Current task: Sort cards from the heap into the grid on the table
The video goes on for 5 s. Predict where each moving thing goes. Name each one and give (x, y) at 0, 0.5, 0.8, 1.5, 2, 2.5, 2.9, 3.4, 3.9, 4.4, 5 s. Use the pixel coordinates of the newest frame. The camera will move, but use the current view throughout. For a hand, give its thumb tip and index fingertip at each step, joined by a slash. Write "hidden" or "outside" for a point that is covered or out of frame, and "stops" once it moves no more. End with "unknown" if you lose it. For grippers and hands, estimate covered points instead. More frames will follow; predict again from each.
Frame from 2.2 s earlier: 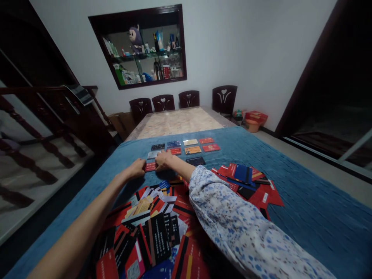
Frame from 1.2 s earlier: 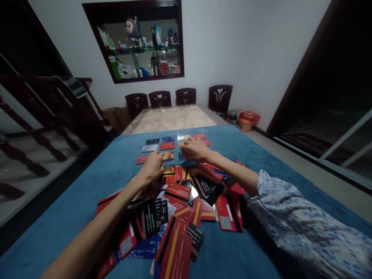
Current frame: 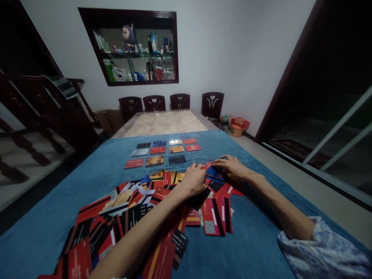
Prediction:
blue card with black stripe: (214, 172) (210, 172) (207, 172) (208, 171) (207, 166) (206, 166) (206, 166) (206, 166) (204, 166) (191, 160) (168, 146)
left hand: (203, 181)/(205, 179) (204, 178)/(205, 177) (204, 178)/(203, 177) (202, 172)/(200, 176) (194, 170)/(202, 164) (194, 172)/(202, 164) (195, 173)/(200, 162) (196, 173)/(199, 165) (195, 174)/(196, 166) (184, 170)/(185, 162) (163, 155)/(164, 149)
right hand: (226, 172)/(210, 167) (215, 174)/(208, 170) (213, 177)/(206, 172) (214, 172)/(208, 172) (215, 167)/(208, 162) (213, 169)/(206, 162) (212, 173)/(206, 160) (212, 173)/(207, 161) (210, 173)/(206, 161) (199, 169)/(195, 158) (175, 154)/(175, 146)

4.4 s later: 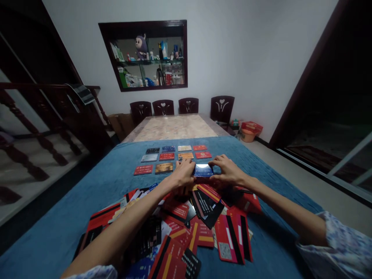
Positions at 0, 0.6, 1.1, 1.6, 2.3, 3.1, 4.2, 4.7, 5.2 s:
blue card with black stripe: (203, 170) (179, 154) (170, 147) stops
left hand: (194, 179)/(195, 170) (172, 161)/(174, 155) (165, 154)/(166, 150) (163, 153)/(165, 150) (162, 154)/(165, 152) (164, 154)/(166, 149) (191, 168)/(197, 165) (211, 180)/(211, 181) (223, 194)/(214, 191)
right hand: (210, 178)/(206, 166) (185, 161)/(185, 153) (176, 153)/(176, 147) (175, 152)/(174, 148) (175, 152)/(174, 150) (176, 151)/(174, 147) (209, 162)/(207, 163) (222, 174)/(218, 173) (223, 186)/(217, 180)

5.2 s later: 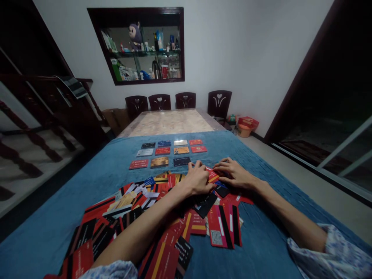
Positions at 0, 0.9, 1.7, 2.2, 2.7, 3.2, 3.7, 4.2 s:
red card with pale lettering: (212, 175) (214, 168) (212, 168) (210, 168) (211, 166) (209, 166) (196, 162) (178, 156)
left hand: (216, 186)/(208, 184) (207, 170)/(207, 173) (203, 174)/(208, 166) (200, 174)/(206, 164) (200, 174)/(204, 164) (200, 173)/(203, 165) (185, 169)/(188, 164) (168, 162)/(172, 156)
right hand: (217, 179)/(211, 173) (222, 169)/(214, 168) (220, 171)/(212, 162) (218, 173)/(211, 160) (216, 173)/(211, 160) (214, 172)/(210, 160) (202, 169)/(201, 161) (184, 162)/(184, 155)

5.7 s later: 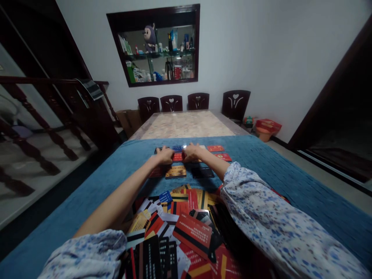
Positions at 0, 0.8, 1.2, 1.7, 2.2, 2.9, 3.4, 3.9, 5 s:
right hand: (186, 162)/(184, 157) (186, 161)/(185, 157) (186, 160)/(186, 154) (203, 159)/(202, 161) (229, 173)/(227, 174) (258, 186)/(245, 183) (264, 191)/(245, 184) (261, 196)/(253, 192) (262, 190)/(251, 184)

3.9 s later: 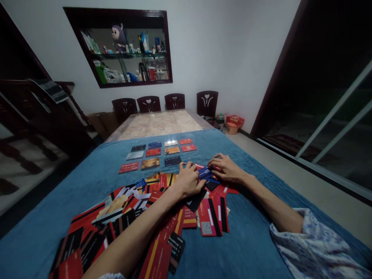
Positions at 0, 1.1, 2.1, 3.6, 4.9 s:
blue card with white lettering: (205, 173) (204, 169) (202, 167) (201, 166) (173, 158)
left hand: (205, 180)/(199, 180) (195, 169)/(198, 171) (192, 173)/(198, 164) (194, 174)/(194, 163) (164, 166)/(168, 159)
right hand: (211, 171)/(208, 170) (212, 167)/(206, 164) (209, 168)/(202, 161) (208, 171)/(203, 160) (180, 165)/(178, 155)

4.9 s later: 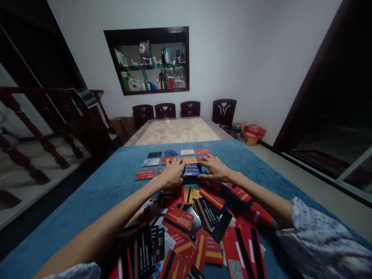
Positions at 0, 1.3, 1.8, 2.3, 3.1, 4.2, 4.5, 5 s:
blue card with white lettering: (192, 169) (171, 151) stops
left hand: (181, 176)/(186, 169) (165, 156)/(167, 153) (165, 157)/(168, 154) (164, 158)/(167, 156) (165, 155)/(168, 152) (180, 168)/(185, 168) (188, 176)/(194, 177) (211, 192)/(213, 193)
right hand: (199, 177)/(196, 165) (177, 156)/(177, 151) (178, 155)/(177, 152) (178, 156)/(176, 153) (177, 154)/(177, 151) (194, 162)/(196, 163) (203, 169)/(205, 170) (219, 181)/(225, 184)

